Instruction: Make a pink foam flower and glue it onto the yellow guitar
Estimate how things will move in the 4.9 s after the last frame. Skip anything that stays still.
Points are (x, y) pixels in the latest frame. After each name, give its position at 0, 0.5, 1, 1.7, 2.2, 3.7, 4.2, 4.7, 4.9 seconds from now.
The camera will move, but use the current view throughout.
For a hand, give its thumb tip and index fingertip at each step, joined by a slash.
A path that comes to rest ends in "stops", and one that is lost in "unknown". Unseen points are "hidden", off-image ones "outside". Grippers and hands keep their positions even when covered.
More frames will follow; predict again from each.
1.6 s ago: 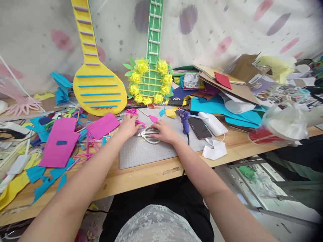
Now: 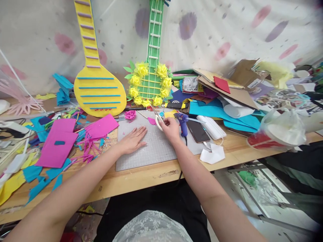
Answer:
white-handled scissors: (158, 120) (158, 119) (158, 119) (158, 121) (159, 123) (160, 126) stops
pink foam flower: (130, 116) (130, 116) (130, 116) (131, 114) (129, 115) (129, 118) (143, 125) stops
pink foam petal: (151, 121) (151, 121) (151, 121) (151, 121) (154, 122) (112, 116) (132, 121) (129, 124) (129, 123)
left hand: (145, 142)/(147, 130) (145, 131)/(144, 122) (119, 133)/(118, 128) (134, 121)/(128, 110) (152, 123)/(153, 121) (116, 118)/(111, 119) (133, 122)/(131, 121) (127, 123)/(127, 125) (127, 123)/(126, 122)
right hand: (159, 121)/(162, 123) (159, 122)/(163, 124) (160, 122)/(163, 124) (161, 124)/(164, 124) (162, 127)/(165, 123) (127, 111)/(131, 109) (143, 120)/(143, 115) (166, 130)/(165, 128) (178, 129)/(186, 135)

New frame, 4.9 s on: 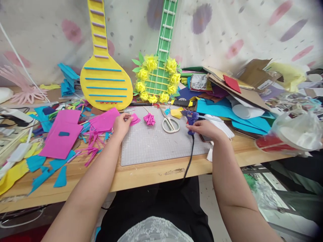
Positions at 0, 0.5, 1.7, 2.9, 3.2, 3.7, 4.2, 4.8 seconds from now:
purple hot glue gun: (191, 118) (189, 115) (171, 102) (182, 104) (182, 104) (181, 104) (175, 106) (163, 113)
pink foam petal: (134, 118) (135, 118) (130, 119) (129, 118) (130, 119) (128, 116) (133, 119) (137, 116)
left hand: (132, 117)/(131, 116) (137, 119)/(133, 119) (129, 115)/(129, 114) (126, 117)/(126, 111) (130, 120)/(129, 111) (126, 115)/(125, 110) (132, 114)/(136, 115) (138, 117)/(137, 118)
right hand: (185, 126)/(193, 133) (184, 119)/(186, 121) (165, 103)/(166, 106) (175, 106)/(175, 108) (175, 106)/(175, 108) (174, 106)/(174, 109) (168, 107)/(169, 110) (158, 118)/(161, 121)

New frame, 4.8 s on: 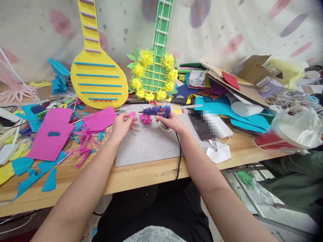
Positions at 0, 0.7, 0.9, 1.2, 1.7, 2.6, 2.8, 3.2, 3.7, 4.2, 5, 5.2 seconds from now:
purple hot glue gun: (159, 112) (158, 113) (158, 113) (158, 113) (158, 112) (178, 100) (179, 99) (181, 99) (180, 100) (182, 101) (184, 100) (170, 102)
pink foam petal: (132, 115) (134, 115) (134, 115) (135, 116) (136, 117) (139, 104) (142, 107) (148, 108) (152, 108) (149, 112) (151, 107) (150, 98)
left hand: (133, 116)/(133, 117) (137, 116)/(136, 117) (137, 116)/(136, 117) (138, 117)/(136, 118) (139, 118)/(139, 119) (140, 106)/(141, 104) (143, 108)/(145, 104) (148, 106)/(147, 102) (152, 107)/(153, 100) (150, 111)/(155, 102) (150, 104)/(152, 97) (149, 99)/(148, 93)
right hand: (154, 117)/(158, 120) (152, 118)/(153, 117) (152, 118)/(152, 116) (152, 117)/(152, 116) (152, 117)/(153, 116) (182, 94)/(175, 105) (182, 93)/(175, 104) (184, 93)/(176, 104) (183, 94)/(176, 104) (176, 101)/(175, 107) (178, 98)/(177, 103) (163, 105)/(165, 104)

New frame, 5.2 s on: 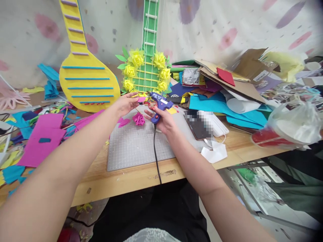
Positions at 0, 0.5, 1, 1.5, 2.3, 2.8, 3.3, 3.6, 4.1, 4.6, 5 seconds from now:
purple hot glue gun: (160, 104) (157, 111) (162, 106) (160, 108) (154, 110) (149, 110) (146, 111) stops
pink foam petal: (142, 99) (138, 105) (132, 114) (141, 108) (137, 120) hidden hidden hidden hidden hidden hidden
left hand: (140, 100)/(139, 94) (137, 105)/(134, 100) (129, 114)/(129, 108) (139, 107)/(138, 101) (136, 120)/(136, 112) (136, 121)/(135, 111) (135, 120)/(134, 112) (140, 121)/(135, 114) (141, 115)/(137, 116) (140, 122)/(138, 118) (140, 123)/(139, 119)
right hand: (154, 106)/(156, 106) (150, 113)/(153, 111) (153, 110)/(156, 108) (150, 112)/(155, 110) (144, 115)/(149, 113) (139, 120)/(144, 115) (140, 120)/(143, 116) (140, 120)/(143, 116) (140, 120)/(144, 114) (139, 120)/(143, 114) (139, 121)/(142, 116)

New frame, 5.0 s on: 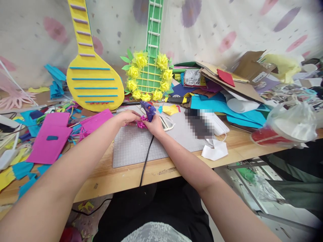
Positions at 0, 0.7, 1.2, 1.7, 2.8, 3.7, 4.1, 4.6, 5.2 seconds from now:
purple hot glue gun: (149, 110) (169, 103) (167, 104) (163, 106) (181, 109) (181, 112) stops
left hand: (144, 122)/(142, 118) (146, 124)/(145, 117) (146, 126)/(147, 118) (147, 125)/(145, 117) (148, 122)/(143, 118) (144, 115)/(141, 115) (145, 118)/(142, 115) (142, 119)/(142, 114) (140, 116)/(141, 113)
right hand: (143, 120)/(146, 115) (159, 111)/(163, 107) (158, 111)/(162, 108) (154, 114)/(158, 110) (176, 116)/(178, 115) (141, 121)/(139, 114) (142, 121)/(141, 115) (142, 118)/(140, 115) (142, 118)/(141, 112)

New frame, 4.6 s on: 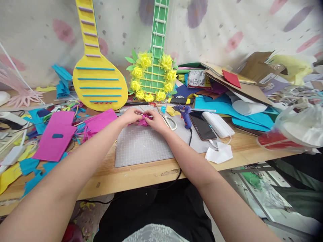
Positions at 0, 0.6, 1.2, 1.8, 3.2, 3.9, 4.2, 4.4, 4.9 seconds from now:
purple hot glue gun: (185, 113) (185, 113) (185, 113) (185, 113) (166, 105) (159, 116) stops
pink foam petal: hidden hidden (129, 124) (131, 121) (135, 117) stops
left hand: (145, 119)/(145, 115) (143, 116)/(144, 113) (140, 110)/(140, 111) (132, 122)/(127, 122) (136, 116)/(135, 116) (137, 116)/(136, 117) stops
right hand: (145, 118)/(143, 116) (145, 118)/(144, 112) (145, 117)/(146, 111) (164, 123)/(168, 125) (159, 110)/(162, 114) (153, 121)/(154, 117) stops

